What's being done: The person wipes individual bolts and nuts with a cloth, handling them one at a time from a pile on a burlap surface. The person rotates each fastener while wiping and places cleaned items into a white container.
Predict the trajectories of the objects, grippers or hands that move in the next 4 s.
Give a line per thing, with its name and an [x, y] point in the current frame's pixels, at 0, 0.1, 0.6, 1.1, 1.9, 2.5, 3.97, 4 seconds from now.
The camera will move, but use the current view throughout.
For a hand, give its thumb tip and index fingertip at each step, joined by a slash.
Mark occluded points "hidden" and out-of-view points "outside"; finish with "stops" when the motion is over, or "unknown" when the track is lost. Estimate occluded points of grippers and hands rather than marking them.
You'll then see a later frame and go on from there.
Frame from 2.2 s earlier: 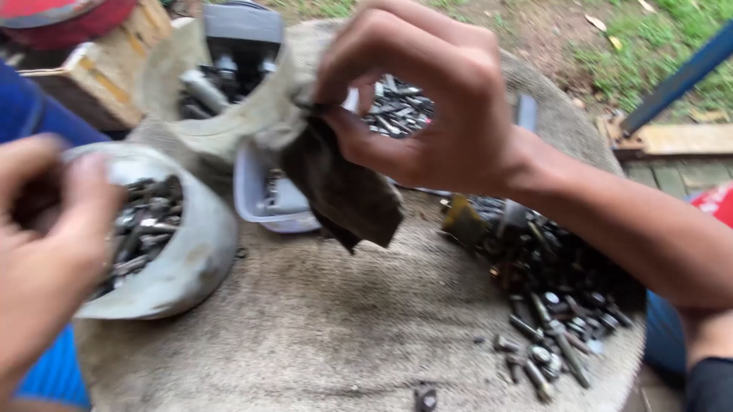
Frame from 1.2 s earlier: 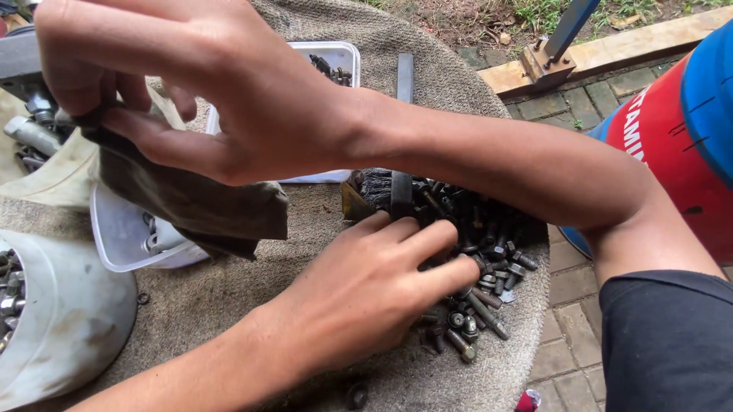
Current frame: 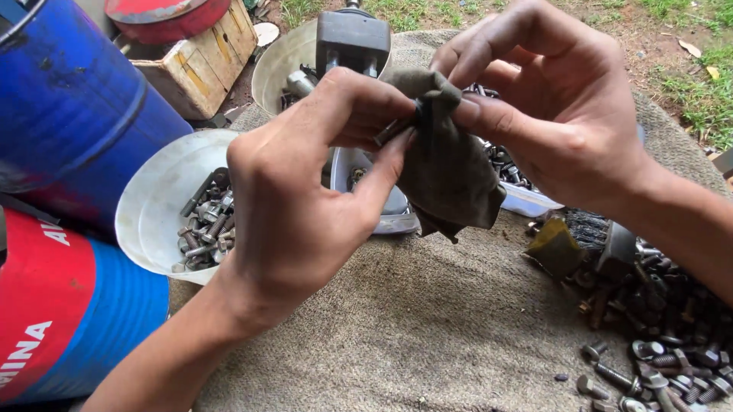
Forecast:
dark olive cloth: [444, 160] [444, 162] [435, 166] [440, 198] [440, 200] [446, 206] [444, 212] [444, 214]
steel flange bolt: [397, 126] [400, 125] [407, 112] [406, 122] [409, 140] [421, 139] stops
left hand: [414, 128]/[406, 120] [415, 129]/[404, 114] [402, 118]/[403, 99] [406, 118]/[416, 108] [407, 143]/[417, 148] [424, 142]/[430, 139] [430, 154]/[428, 143] [431, 153]/[427, 140]
right hand: [457, 114]/[471, 75] [460, 117]/[471, 86] [463, 119]/[462, 73] [443, 128]/[442, 89] [439, 152]/[441, 114] [446, 147]/[449, 116] [458, 142]/[466, 99] [458, 142]/[466, 97]

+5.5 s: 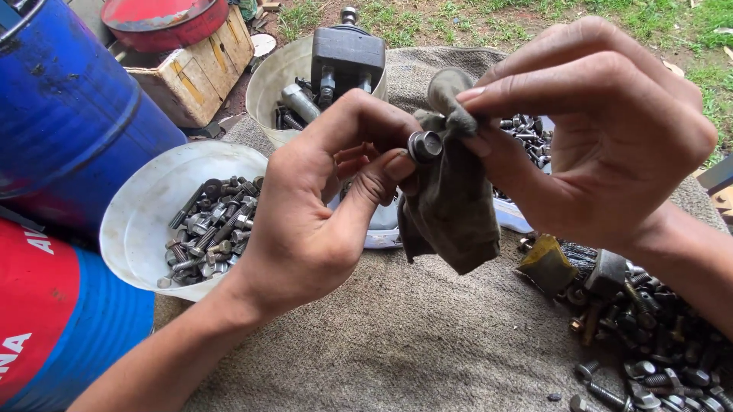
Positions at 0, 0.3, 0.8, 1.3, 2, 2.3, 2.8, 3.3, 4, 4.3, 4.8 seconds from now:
dark olive cloth: [451, 189] [450, 188] [447, 200] [443, 211] [446, 218] [447, 224] [458, 199] [450, 185] [442, 194] [440, 198] [449, 196]
steel flange bolt: [424, 145] [419, 140] [419, 139] [411, 146] [422, 151] [421, 152] [408, 142] [403, 144] [397, 137] [394, 132] [398, 148]
left hand: [412, 154]/[419, 151] [404, 151]/[409, 148] [405, 150]/[405, 145] [403, 149]/[414, 146] [404, 152]/[420, 148] [413, 155]/[421, 150] [411, 145]/[407, 134] [415, 145]/[408, 133] [417, 148]/[406, 120] [422, 148]/[405, 120] [428, 158]/[407, 142]
right hand: [460, 108]/[484, 95] [470, 138]/[472, 118] [463, 132]/[456, 119] [459, 147]/[450, 133] [457, 141]/[456, 135] [460, 147]/[466, 137] [474, 100]/[493, 81] [463, 127]/[477, 104] [440, 139]/[448, 124] [434, 146]/[449, 123] [459, 134]/[477, 112]

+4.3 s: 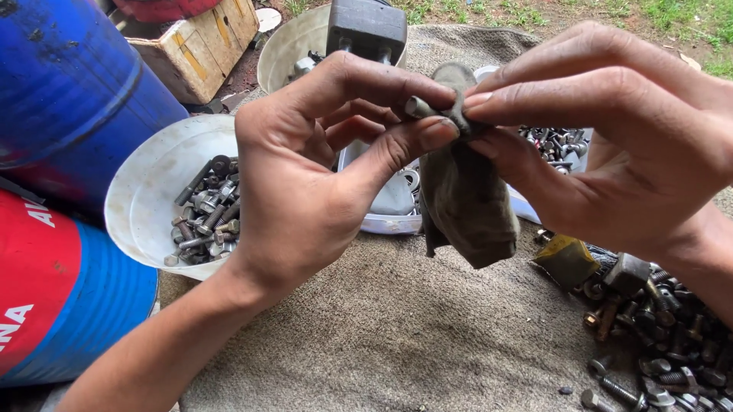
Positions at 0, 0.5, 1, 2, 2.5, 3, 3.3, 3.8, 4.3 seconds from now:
dark olive cloth: [467, 185] [476, 183] [476, 181] [477, 187] [477, 188] [490, 174] [494, 171] [494, 178] [494, 183]
steel flange bolt: [424, 111] [428, 128] [429, 136] [441, 128] [439, 130] [443, 135] [289, 87] hidden hidden
left hand: [454, 129]/[438, 97] [461, 140]/[440, 122] [462, 140]/[445, 122] [453, 133]/[452, 111] [453, 132]/[451, 118] [460, 135]/[453, 125] [311, 109]/[299, 94] [321, 197]/[307, 154] [595, 358]/[628, 365]
right hand: [465, 128]/[484, 103] [492, 116]/[515, 92] [502, 122]/[494, 104] [493, 122]/[477, 120] [491, 123]/[469, 128] [495, 89]/[485, 81] [500, 76]/[488, 73] unknown

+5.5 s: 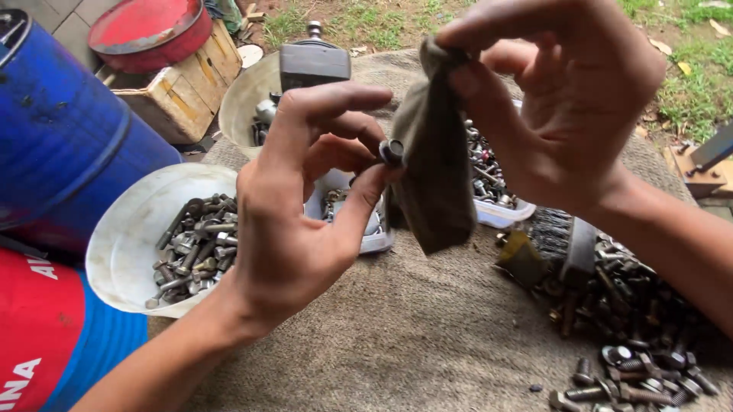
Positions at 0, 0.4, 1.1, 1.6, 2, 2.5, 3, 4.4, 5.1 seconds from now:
dark olive cloth: [435, 154] [414, 171] [437, 215] [421, 212] [419, 215] [416, 196] [408, 196] [418, 179] [440, 173]
steel hex bolt: [391, 151] [361, 146] [371, 143] [373, 146] [374, 150] [376, 154] hidden hidden [391, 157]
left hand: [394, 166]/[378, 99] [385, 146]/[327, 83] [375, 146]/[368, 126] [367, 155]/[377, 171] [371, 157]/[364, 201] [364, 149]/[359, 198] [366, 151]/[373, 156] [374, 166]/[383, 176] [376, 156]/[389, 157]
right hand: [457, 56]/[470, 35] [411, 129]/[384, 104] [412, 145]/[415, 111] [402, 152]/[398, 129] [414, 154]/[409, 129] [409, 143]/[415, 113] [399, 138]/[402, 105] [433, 148]/[413, 138] [459, 100]/[461, 70]

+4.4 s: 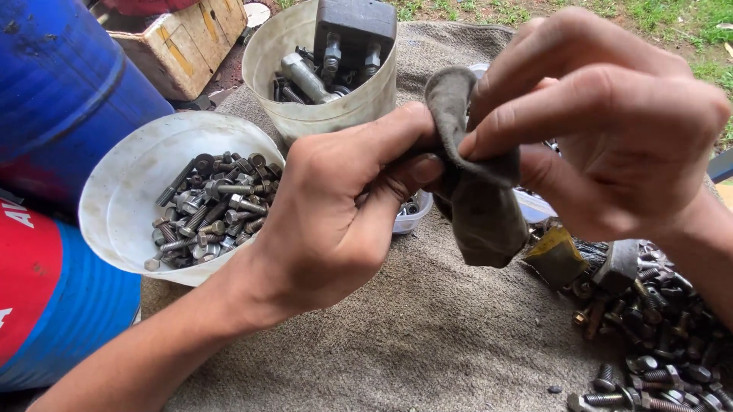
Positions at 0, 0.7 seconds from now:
dark olive cloth: [479, 177] [496, 172]
left hand: [431, 160]/[442, 171] [437, 149]/[452, 150]
right hand: [504, 144]/[475, 132] [529, 93]/[538, 59]

